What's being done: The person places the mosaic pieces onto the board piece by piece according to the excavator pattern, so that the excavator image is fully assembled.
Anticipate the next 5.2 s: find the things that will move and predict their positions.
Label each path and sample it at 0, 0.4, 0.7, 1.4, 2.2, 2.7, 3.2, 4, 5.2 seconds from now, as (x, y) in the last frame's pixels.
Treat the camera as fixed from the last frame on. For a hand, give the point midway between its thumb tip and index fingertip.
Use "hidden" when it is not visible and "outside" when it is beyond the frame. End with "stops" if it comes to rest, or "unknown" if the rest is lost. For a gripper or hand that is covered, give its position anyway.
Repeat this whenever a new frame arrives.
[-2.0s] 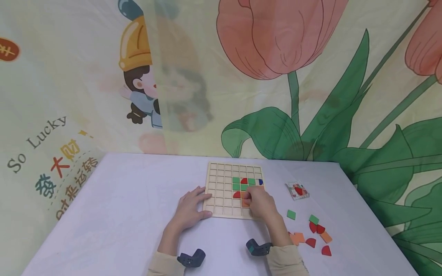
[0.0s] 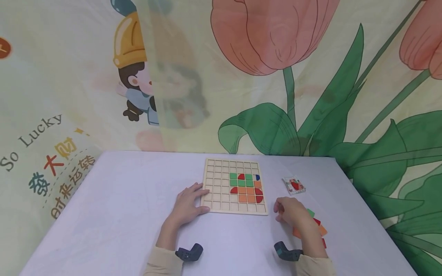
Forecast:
red quarter-circle tile: hidden (284, 216) (283, 216) (280, 203) (235, 197) stops
right hand: (275, 217) (276, 212) (283, 218) (278, 206) (234, 197) (233, 198) (234, 199) (274, 196) (278, 203)

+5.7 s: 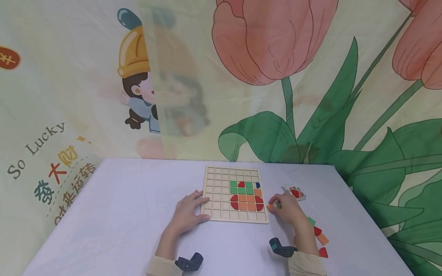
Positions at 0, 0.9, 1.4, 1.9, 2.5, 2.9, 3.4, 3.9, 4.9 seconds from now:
orange square tile: (271, 207) (243, 186) (226, 183) stops
red quarter-circle tile: (309, 230) (309, 230) (309, 230) (309, 230) (309, 230) (309, 230) (311, 231) (303, 222) (293, 219)
right hand: (269, 209) (241, 187) (222, 182) (225, 183) (237, 191) (288, 212) (305, 227) (298, 225) (290, 221)

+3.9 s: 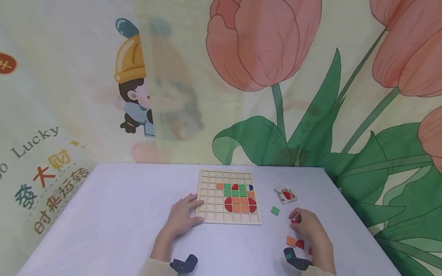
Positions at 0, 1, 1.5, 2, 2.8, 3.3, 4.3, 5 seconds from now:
red quarter-circle tile: (294, 222) (284, 218) (274, 207) (244, 187) (229, 179) stops
right hand: (290, 225) (282, 221) (269, 209) (242, 187) (229, 176) (228, 179) (280, 188) (289, 230)

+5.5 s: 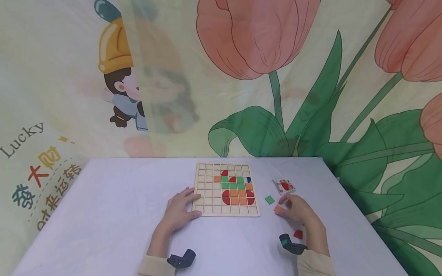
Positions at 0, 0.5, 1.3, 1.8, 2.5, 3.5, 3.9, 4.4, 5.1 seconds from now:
orange square tile: (279, 210) (274, 202) (233, 172) stops
red quarter-circle tile: (306, 222) (306, 222) (306, 222) (306, 222) (306, 222) (305, 220) (305, 214) (304, 202) (302, 197)
right hand: (278, 208) (273, 203) (231, 170) (231, 172) (242, 176) (303, 218) (304, 219) (303, 204) (300, 196)

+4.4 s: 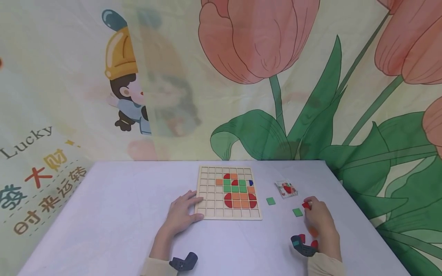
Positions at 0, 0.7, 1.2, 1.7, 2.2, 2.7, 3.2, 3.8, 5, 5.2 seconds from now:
red quarter-circle tile: (306, 205) (304, 201) (257, 181) (241, 176) stops
green square tile: (271, 202) (271, 202) (271, 202) hidden hidden hidden (271, 200) (271, 200) (212, 182) (211, 182)
right hand: (305, 207) (302, 200) (258, 178) (238, 174) (239, 177) (247, 177) (266, 201) (269, 202) (210, 180) (210, 181)

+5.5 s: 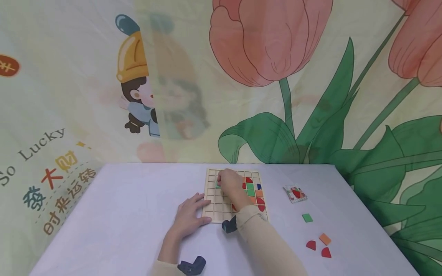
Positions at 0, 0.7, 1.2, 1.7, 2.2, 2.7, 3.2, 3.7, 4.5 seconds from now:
red quarter-circle tile: (296, 194) (296, 194) (299, 191) (297, 192) (298, 190) (242, 188) (213, 184) (210, 189) (213, 185)
right hand: (218, 184) (253, 180) (294, 189) (296, 193) (294, 189) (240, 188) (213, 183) stops

